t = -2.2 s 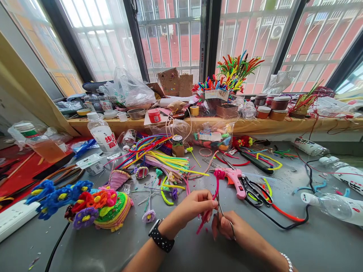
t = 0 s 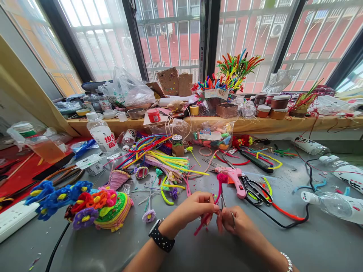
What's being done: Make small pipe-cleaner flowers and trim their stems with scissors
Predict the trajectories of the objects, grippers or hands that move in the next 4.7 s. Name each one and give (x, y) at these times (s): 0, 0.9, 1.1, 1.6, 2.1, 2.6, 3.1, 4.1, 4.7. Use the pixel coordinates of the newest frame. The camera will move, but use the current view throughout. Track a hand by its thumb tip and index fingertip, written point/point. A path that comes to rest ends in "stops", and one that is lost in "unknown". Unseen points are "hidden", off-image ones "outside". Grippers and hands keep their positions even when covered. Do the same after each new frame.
magenta pipe-cleaner flower: (220, 191) (204, 170) (200, 171) (188, 157) (187, 150) (184, 155) (182, 151) (197, 187) (210, 206)
small metal scissors: (225, 208) (229, 199) (228, 200) (228, 201) (226, 201) (224, 204) (225, 203) (215, 204) (217, 202)
left hand: (220, 207)/(212, 212) (205, 185)/(205, 188) (195, 177)/(198, 178) (186, 166)/(186, 171) (187, 157)/(187, 161) (180, 163)/(181, 168) (187, 161)/(187, 164) (194, 174)/(198, 176) (214, 199)/(218, 210)
right hand: (222, 209)/(220, 237) (219, 203)/(220, 217) (218, 205)/(221, 220) (218, 209)/(218, 225) (217, 212)/(217, 226) (212, 215)/(215, 225) (211, 212)/(208, 213) (201, 214)/(205, 220) (211, 212)/(201, 225)

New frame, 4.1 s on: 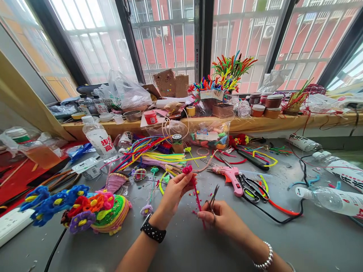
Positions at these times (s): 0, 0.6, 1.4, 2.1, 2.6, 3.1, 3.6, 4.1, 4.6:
magenta pipe-cleaner flower: (195, 187) (207, 205) (194, 183) (179, 179) (201, 201) (209, 210) (191, 190) (183, 186) (194, 185)
small metal scissors: (212, 202) (214, 200) (218, 193) (218, 193) (217, 197) (212, 208) (234, 179) (231, 180) (228, 180)
left hand: (191, 174)/(195, 176) (211, 198)/(215, 209) (187, 173)/(192, 175) (173, 165)/(176, 167) (204, 189)/(207, 196) (208, 201)/(213, 212) (195, 181)/(196, 186) (193, 180)/(192, 188) (200, 187)/(202, 193)
right hand: (198, 213)/(203, 220) (208, 211)/(199, 224) (208, 200)/(211, 207) (206, 201)/(205, 204) (203, 203)/(206, 216) (204, 230)/(202, 230) (223, 178)/(221, 191) (221, 181)/(220, 186) (218, 181)/(218, 187)

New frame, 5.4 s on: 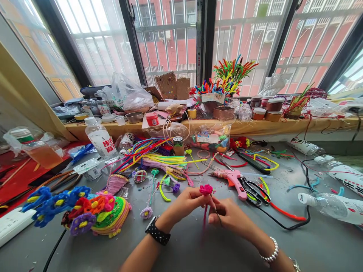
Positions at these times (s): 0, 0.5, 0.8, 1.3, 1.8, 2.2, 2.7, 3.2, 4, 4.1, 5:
magenta pipe-cleaner flower: (206, 201) (203, 205) (198, 198) (197, 192) (202, 188) (194, 193) (200, 200) stops
small metal scissors: (216, 209) (213, 206) (209, 198) (208, 198) (212, 197) (210, 201) (203, 220) (202, 218) (204, 213) stops
left hand: (212, 199)/(216, 213) (206, 193)/(212, 208) (199, 182)/(204, 188) (195, 178)/(200, 183) (193, 178)/(198, 177) (192, 178)/(193, 180) (201, 184)/(201, 186) (201, 184)/(199, 188) (196, 181)/(196, 183) (198, 182)/(198, 183) (200, 184)/(201, 182)
right hand: (207, 220)/(217, 223) (208, 219)/(214, 225) (206, 206)/(204, 213) (202, 208)/(205, 211) (206, 203)/(206, 210) (210, 207)/(199, 224) (200, 228)/(200, 241) (198, 225)/(201, 242) (200, 222)/(203, 238) (201, 224)/(207, 239) (200, 218)/(207, 236)

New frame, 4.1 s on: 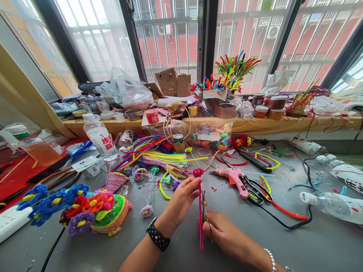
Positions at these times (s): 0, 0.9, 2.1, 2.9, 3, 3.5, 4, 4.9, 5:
magenta pipe-cleaner flower: (200, 196) (201, 196) (208, 187) (209, 188) stops
small metal scissors: (205, 213) (205, 211) (211, 207) stops
left hand: (199, 181)/(199, 182) (202, 182)/(202, 181) (210, 195)/(204, 201) (211, 198)/(204, 202) stops
right hand: (202, 224)/(208, 238) (201, 217)/(208, 235) (210, 216)/(211, 228) (211, 211)/(210, 229) (211, 212)/(210, 230) (212, 210)/(212, 229) (209, 212)/(213, 231) (212, 212)/(210, 229) (212, 210)/(211, 229)

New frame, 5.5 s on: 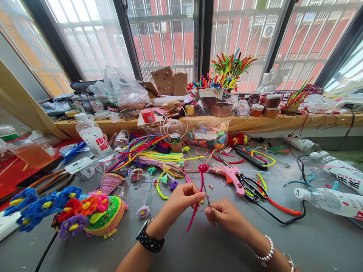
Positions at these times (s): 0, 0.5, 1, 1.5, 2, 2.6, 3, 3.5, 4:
magenta pipe-cleaner flower: (202, 187) (202, 186) (206, 189) (203, 188) (205, 187) (206, 189) (203, 187) (199, 181) (196, 177)
left hand: (207, 195)/(198, 200) (206, 192)/(198, 198) (208, 198)/(201, 204) (208, 195)/(199, 201) (207, 194)/(200, 200) (209, 199)/(201, 204) (207, 193)/(201, 200) (203, 187)/(205, 193) (201, 185)/(203, 184)
right hand: (204, 208)/(214, 228) (208, 206)/(207, 227) (208, 207)/(208, 227) (205, 205)/(213, 226) (209, 206)/(207, 227) (207, 205)/(211, 224) (206, 204)/(212, 225) (202, 211)/(197, 220) (213, 206)/(205, 226)

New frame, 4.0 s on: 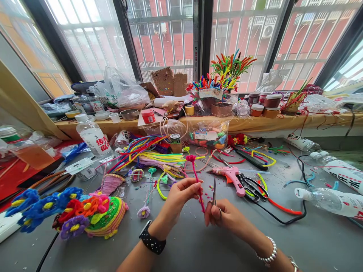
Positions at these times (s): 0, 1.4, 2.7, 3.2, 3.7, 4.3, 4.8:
magenta pipe-cleaner flower: (196, 178) (193, 177) (189, 175) (187, 173) (186, 173) (185, 172) (191, 175)
small metal scissors: (214, 199) (206, 222) (207, 223) (207, 223) (206, 222) (206, 211) (204, 219)
left hand: (201, 185)/(203, 184) (197, 181)/(198, 181) (192, 179)/(193, 176) (191, 177)/(191, 176) (189, 177)/(189, 174) (188, 176)/(188, 173) (196, 181)/(196, 179)
right hand: (214, 206)/(205, 227) (214, 247)/(207, 257) (208, 235)/(213, 253) (207, 233)/(211, 253) (206, 233)/(211, 254) (208, 224)/(206, 252) (208, 234)/(206, 255)

